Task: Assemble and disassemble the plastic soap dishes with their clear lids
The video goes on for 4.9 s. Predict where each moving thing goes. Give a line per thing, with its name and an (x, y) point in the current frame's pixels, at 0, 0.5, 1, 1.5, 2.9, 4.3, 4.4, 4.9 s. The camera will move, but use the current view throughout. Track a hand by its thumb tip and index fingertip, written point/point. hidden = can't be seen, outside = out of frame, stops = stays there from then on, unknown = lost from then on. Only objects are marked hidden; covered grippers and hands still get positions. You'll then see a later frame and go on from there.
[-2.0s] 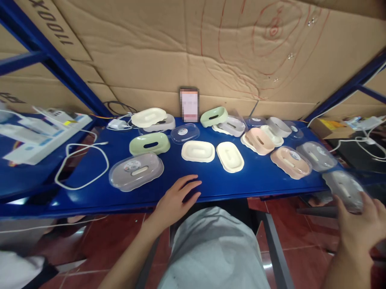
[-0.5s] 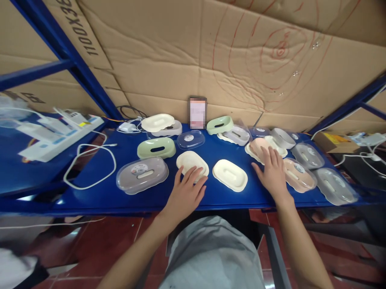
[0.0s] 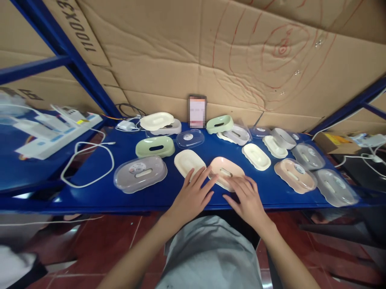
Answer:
cream soap dish base: (189, 163) (189, 163) (189, 163) (189, 163) (216, 187) (198, 169) (197, 167) (192, 162)
pink slotted soap dish tray: (226, 172) (223, 181) (221, 182) (219, 181) (212, 147) stops
clear lid with sticker: (190, 139) (190, 139) (216, 150) (219, 179) (212, 145) stops
gray slotted soap dish tray: (238, 133) (238, 133) (238, 133) (238, 133) (238, 133) (250, 160) (246, 165) (228, 179)
left hand: (211, 190)/(219, 176) (213, 194)/(216, 191) (213, 197)/(214, 193) (209, 192)/(213, 180) (214, 203)/(217, 199) (200, 187)/(204, 180) (197, 185)/(201, 177) (217, 199)/(226, 190)
right hand: (230, 192)/(224, 180) (226, 162)/(215, 156) (215, 158)/(215, 149) (229, 194)/(221, 182) (247, 169)/(243, 162) (249, 173)/(245, 164) (247, 179)/(241, 170) (241, 137)/(250, 128)

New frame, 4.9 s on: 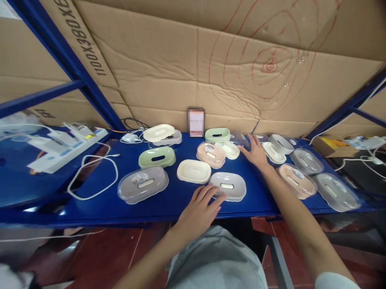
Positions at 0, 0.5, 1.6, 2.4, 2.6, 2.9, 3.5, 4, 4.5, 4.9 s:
gray soap dish with clear lid: (143, 184) (143, 184) (143, 184) (143, 184) (143, 184) (143, 184) (143, 184) (143, 184) (143, 184) (142, 167)
cream soap dish base: (194, 171) (194, 171) (194, 171) (198, 171) (202, 172) (206, 174) (208, 175) (213, 177) (206, 183) hidden
gray slotted soap dish tray: (228, 186) (226, 189) (227, 187) (250, 169) stops
clear lid with sticker: (241, 140) (227, 185) (227, 185) (250, 166) stops
green slotted soap dish tray: (157, 157) (157, 157) (157, 157) (157, 157) (157, 157) (164, 156) (177, 157) (198, 163) (209, 172) (209, 175)
left hand: (218, 207)/(226, 198) (212, 201)/(213, 182) (216, 205)/(218, 183) (197, 187)/(203, 175) (183, 173)/(190, 161) (179, 165)/(184, 155) (189, 166)/(195, 159) (205, 169)/(208, 169) (178, 177)/(178, 170) (165, 162)/(162, 158)
right hand: (240, 145)/(247, 136) (244, 204)/(237, 187) (233, 203)/(234, 181) (240, 186)/(240, 169) (213, 196)/(208, 180) (216, 196)/(211, 185) (216, 195)/(212, 186) (219, 193)/(216, 178) (216, 191)/(215, 175) (218, 190)/(213, 183)

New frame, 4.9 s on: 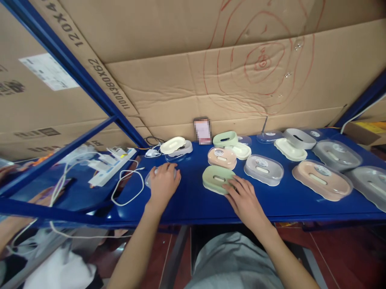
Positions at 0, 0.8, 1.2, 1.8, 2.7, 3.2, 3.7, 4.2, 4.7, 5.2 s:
green slotted soap dish tray: (218, 179) (221, 183) (216, 183) (213, 188) (217, 188) (218, 187) (218, 185) (217, 186) (229, 179) (234, 176)
clear lid with sticker: (175, 157) (181, 159) (191, 158) (211, 179) (217, 186) (218, 184) (218, 183) (218, 184) (229, 176) (233, 173)
cream soap dish base: (173, 144) (173, 144) (173, 144) (173, 144) (173, 144) (173, 144) (182, 145) (181, 148) (191, 157) (191, 157)
gray slotted soap dish tray: (183, 149) (183, 149) (183, 149) (183, 149) (183, 149) (183, 149) (192, 149) (194, 153) (204, 163) (217, 187)
left hand: (177, 171)/(176, 167) (186, 165)/(183, 159) (188, 167)/(188, 159) (202, 183)/(205, 175) (211, 201)/(213, 192) (209, 200)/(215, 190) (184, 158)/(183, 149) (192, 160)/(193, 156) (202, 166)/(202, 164) (200, 178)/(204, 172)
right hand: (228, 194)/(222, 187) (226, 198)/(224, 191) (233, 198)/(219, 188) (230, 200)/(217, 193) (225, 199)/(221, 181) (227, 197)/(226, 179) (228, 197)/(227, 179) (228, 197)/(227, 179) (237, 190)/(240, 174) (228, 202)/(223, 195)

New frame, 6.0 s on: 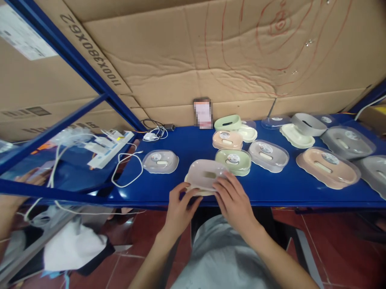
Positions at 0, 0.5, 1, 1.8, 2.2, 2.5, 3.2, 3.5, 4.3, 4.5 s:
gray soap dish with clear lid: (161, 161) (161, 161) (161, 161) (161, 161) (161, 161) (156, 161) (162, 139) stops
pink slotted soap dish tray: (227, 140) (227, 140) (227, 140) (227, 140) (227, 140) (227, 140) (221, 138) (215, 141) stops
clear lid with sticker: (227, 138) (227, 138) (227, 138) (227, 138) (227, 138) (227, 138) (221, 136) (216, 139) stops
gray slotted soap dish tray: (268, 156) (268, 156) (268, 156) (268, 156) (268, 156) (268, 156) (268, 156) (268, 156) (203, 185) (182, 173)
clear lid with sticker: (268, 153) (268, 153) (268, 153) (268, 153) (268, 153) (268, 153) (268, 153) (268, 153) (203, 183) (182, 171)
green slotted soap dish tray: (234, 162) (234, 162) (234, 162) (234, 162) (234, 162) (233, 162) (212, 156) (210, 165) (176, 172) (167, 170)
clear lid with sticker: (234, 159) (234, 159) (234, 159) (234, 159) (234, 159) (234, 159) (213, 153) (210, 163) (176, 170) (165, 168)
gray slotted soap dish tray: (209, 175) (200, 179) (203, 182) (206, 187) (206, 181) (188, 147) stops
clear lid with sticker: (249, 124) (249, 124) (248, 124) (206, 184) (206, 179) (187, 144) stops
left hand: (196, 196)/(197, 189) (192, 192)/(193, 185) (196, 196)/(197, 188) (201, 200)/(188, 176) (198, 193)/(189, 173) (181, 167)/(169, 154) (175, 152)/(173, 139) (174, 155)/(173, 143) (173, 190)/(175, 182) (175, 195)/(178, 183)
right hand: (221, 191)/(211, 183) (218, 182)/(208, 178) (244, 111)/(249, 116) (214, 199)/(205, 186) (219, 197)/(209, 182) (236, 180)/(234, 162) (208, 167)/(217, 144) (216, 171)/(219, 148) (206, 200)/(199, 179) (200, 180)/(194, 158)

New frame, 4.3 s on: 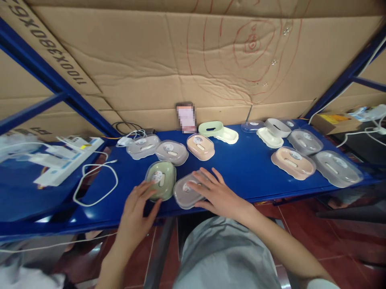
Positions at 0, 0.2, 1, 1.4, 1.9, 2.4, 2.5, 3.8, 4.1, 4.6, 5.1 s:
gray slotted soap dish tray: (190, 191) (167, 181) stops
clear lid with sticker: (190, 189) (166, 178) stops
green slotted soap dish tray: (160, 181) (149, 179) (135, 178) stops
clear lid with sticker: (159, 178) (147, 177) (133, 175) stops
green slotted soap dish tray: (211, 128) (211, 128) (211, 132) (232, 162) (220, 179) (219, 180) (220, 180) (221, 183) (237, 131) stops
cream soap dish base: (227, 136) (227, 136) (227, 136) (223, 182) (222, 191) hidden hidden hidden hidden hidden hidden
clear lid with sticker: (253, 126) (253, 126) (253, 126) (253, 126) (253, 126) (241, 138) (232, 145) (221, 180) (237, 129) stops
cream soap dish base: (270, 138) (270, 138) (270, 138) (270, 138) (270, 138) (270, 138) (270, 138) (270, 138) (270, 138) (268, 137) (236, 161)
left hand: (158, 201)/(160, 191) (161, 205)/(164, 192) (223, 194)/(229, 179) (211, 190)/(216, 180) (213, 193)/(216, 184) (212, 194)/(216, 184) (212, 194)/(216, 183) (212, 195)/(208, 173) (208, 192)/(207, 174) (208, 192)/(211, 178) (209, 193)/(212, 178)
right hand: (195, 205)/(186, 185) (188, 185)/(180, 164) (217, 139)/(215, 131) (242, 173)/(235, 167) (231, 188)/(223, 180) (234, 145)/(231, 137) (232, 151)/(228, 142) (226, 195)/(218, 178) (247, 158)/(252, 140) (246, 148)/(252, 138) (235, 167)/(230, 162)

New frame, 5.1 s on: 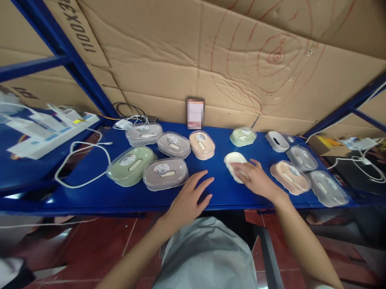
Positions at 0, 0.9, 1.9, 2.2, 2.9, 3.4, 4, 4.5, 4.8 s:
gray soap dish with clear lid: (328, 188) (328, 188) (328, 188) (328, 188) (328, 188) (328, 188) (328, 188) (328, 188) (318, 180)
cream soap dish base: (237, 166) (218, 188) hidden hidden hidden hidden hidden hidden hidden
gray slotted soap dish tray: (277, 141) (231, 168) (218, 185) (219, 185) (220, 185) (219, 184) (217, 183) (216, 178) (219, 175)
clear lid with sticker: (291, 140) (291, 140) (291, 140) (291, 140) (287, 139) (278, 137) (217, 181) (217, 176) (220, 172)
left hand: (208, 194)/(214, 178) (210, 197)/(215, 176) (213, 201)/(215, 191) (213, 200)/(216, 191) (212, 199)/(216, 190) (210, 197)/(215, 186) (207, 195)/(210, 174) (207, 192)/(209, 174) (214, 187)/(219, 174)
right hand: (236, 172)/(231, 166) (242, 183)/(237, 176) (229, 202)/(219, 195) (228, 202)/(219, 194) (279, 125)/(284, 131) (267, 136)/(276, 132) (229, 197)/(219, 184) (303, 188)/(327, 174) (323, 184)/(326, 177)

